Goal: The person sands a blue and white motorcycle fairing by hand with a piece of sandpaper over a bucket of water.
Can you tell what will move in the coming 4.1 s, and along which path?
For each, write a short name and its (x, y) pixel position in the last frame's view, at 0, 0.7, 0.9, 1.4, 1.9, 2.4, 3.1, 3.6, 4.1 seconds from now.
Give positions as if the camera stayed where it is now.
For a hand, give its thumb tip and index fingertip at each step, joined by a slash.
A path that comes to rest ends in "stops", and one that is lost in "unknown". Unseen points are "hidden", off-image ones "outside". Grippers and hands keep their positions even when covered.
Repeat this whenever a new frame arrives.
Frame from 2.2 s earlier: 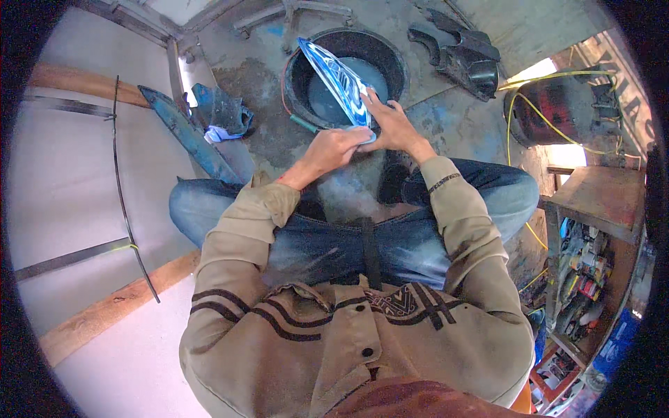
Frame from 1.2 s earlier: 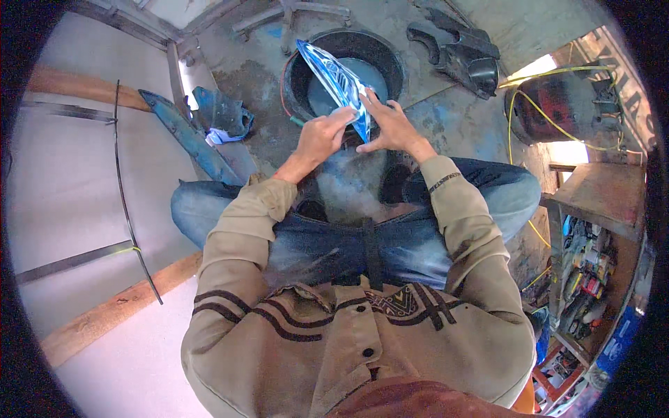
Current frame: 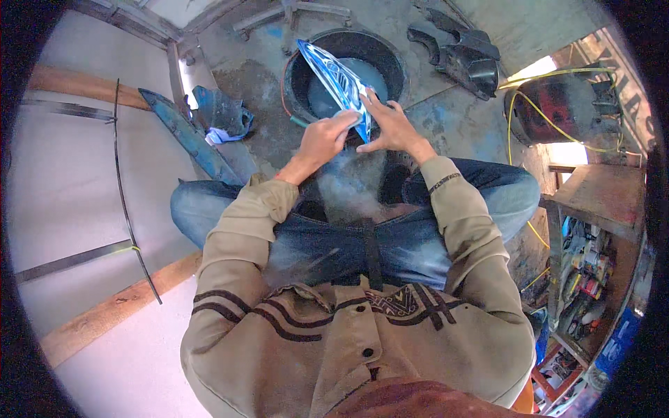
left hand: (345, 130)/(357, 116) (354, 144)/(369, 133) (354, 143)/(370, 132) (349, 134)/(360, 119) (348, 128)/(361, 116) (352, 135)/(363, 122) (354, 139)/(367, 128) (353, 137)/(367, 125) (344, 127)/(356, 113)

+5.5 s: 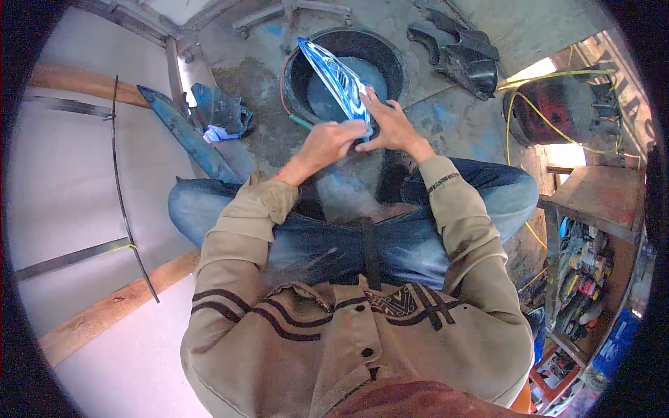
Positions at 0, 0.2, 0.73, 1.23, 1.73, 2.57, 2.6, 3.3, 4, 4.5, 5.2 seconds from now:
round piece of sandpaper: (358, 129) hidden hidden hidden hidden hidden hidden hidden (325, 104) (320, 103) (325, 106)
left hand: (349, 140)/(364, 130) (338, 122)/(350, 107) (341, 122)/(353, 110) (347, 135)/(362, 124) (346, 136)/(361, 123) (344, 133)/(358, 119) (347, 137)/(361, 123) (341, 121)/(349, 109) (329, 102)/(324, 98) (325, 95)/(320, 86) (328, 99)/(328, 86)

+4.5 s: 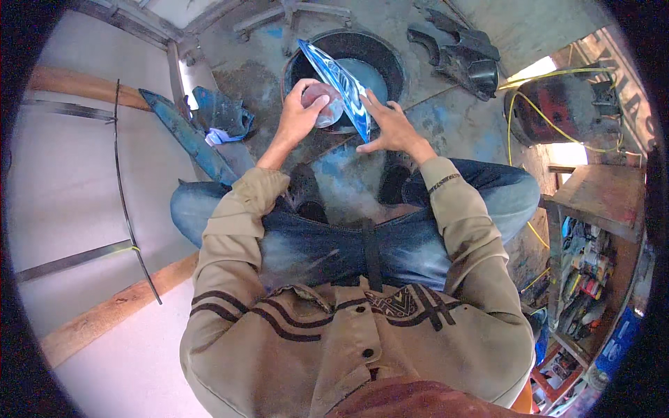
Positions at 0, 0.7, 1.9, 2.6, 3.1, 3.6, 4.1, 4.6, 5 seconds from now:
round piece of sandpaper: (323, 104) (328, 108) (335, 113) (344, 123) (345, 128) (348, 127) (353, 134) (347, 126) (349, 130)
left hand: (327, 97)/(322, 88) (330, 101)/(330, 88) (334, 123)/(347, 109) (341, 137)/(359, 122) (344, 141)/(361, 125) (347, 142)/(365, 128) stops

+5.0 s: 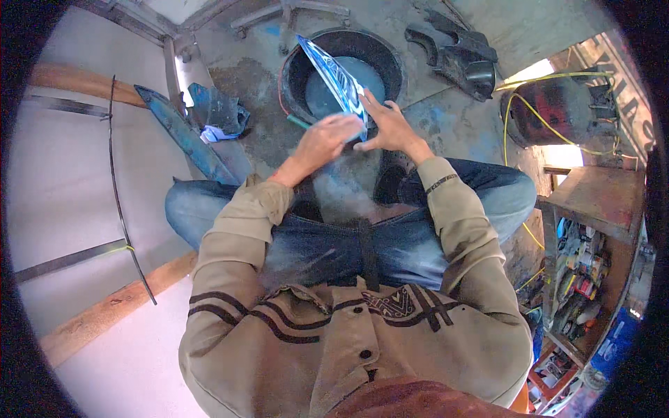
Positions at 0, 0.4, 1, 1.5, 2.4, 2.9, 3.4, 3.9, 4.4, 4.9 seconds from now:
round piece of sandpaper: (346, 129) (350, 130) (331, 105) (327, 102) (334, 110) (345, 125) (347, 128) (343, 122) (338, 116) (338, 117)
left hand: (345, 141)/(362, 128) (347, 144)/(365, 130) (337, 112)/(346, 96) (333, 112)/(346, 98) (334, 119)/(347, 103) (347, 139)/(364, 125) (349, 142)/(365, 129) (346, 135)/(361, 120) (344, 128)/(357, 114) (347, 127)/(357, 115)

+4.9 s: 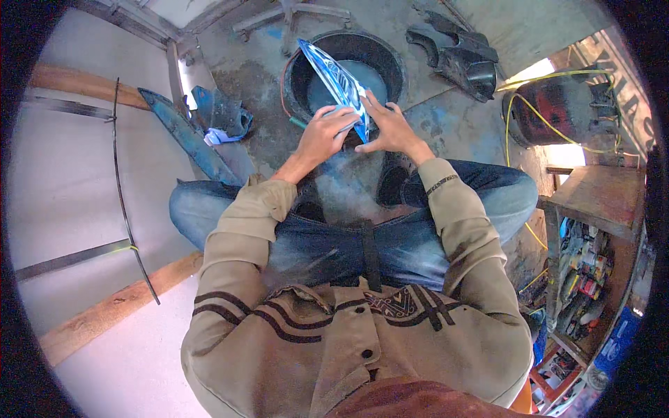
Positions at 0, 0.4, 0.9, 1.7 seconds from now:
round piece of sandpaper: (340, 119) (346, 124) (347, 126) (351, 129)
left hand: (349, 128)/(358, 116) (351, 137)/(364, 122) (351, 138)/(364, 124) (354, 143)/(368, 129)

